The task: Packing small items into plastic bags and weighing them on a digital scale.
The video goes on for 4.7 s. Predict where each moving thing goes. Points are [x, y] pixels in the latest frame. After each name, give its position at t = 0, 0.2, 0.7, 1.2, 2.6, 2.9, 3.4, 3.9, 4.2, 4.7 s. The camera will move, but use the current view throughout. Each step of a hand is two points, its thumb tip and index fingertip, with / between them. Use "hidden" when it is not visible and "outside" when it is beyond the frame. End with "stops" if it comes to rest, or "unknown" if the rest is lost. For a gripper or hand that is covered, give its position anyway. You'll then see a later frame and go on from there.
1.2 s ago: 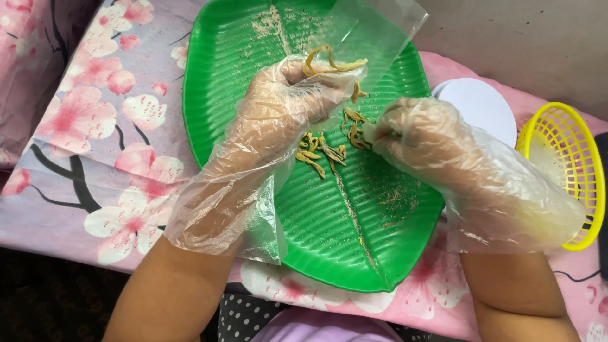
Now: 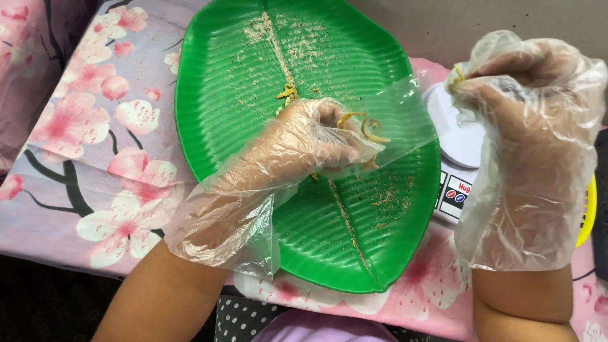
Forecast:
clear plastic bag with dried strips: [391, 123] [391, 126] [394, 124] [399, 130] [405, 114] [399, 120] [400, 115] [380, 112] [386, 102] [503, 93]
pinch of yellow dried strips: [458, 76] [426, 95] [436, 95] [444, 95] [415, 138] [407, 147] [405, 143] [394, 135] [398, 132] [506, 109]
left hand: [348, 161]/[348, 136] [351, 165]/[353, 140] [356, 159]/[354, 135] [357, 167]/[355, 138] [360, 151]/[354, 128] [361, 170]/[363, 139] [370, 144]/[380, 130] [365, 130]/[379, 104] [366, 150]/[368, 127] [352, 133]/[353, 115]
right hand: [463, 103]/[490, 80] [441, 117]/[455, 101] [455, 113]/[456, 96] [457, 117]/[483, 95] [478, 122]/[462, 105] [424, 136]/[445, 120] [442, 109]/[440, 101] [421, 126]/[433, 117] [433, 129]/[441, 102] [536, 101]/[557, 84]

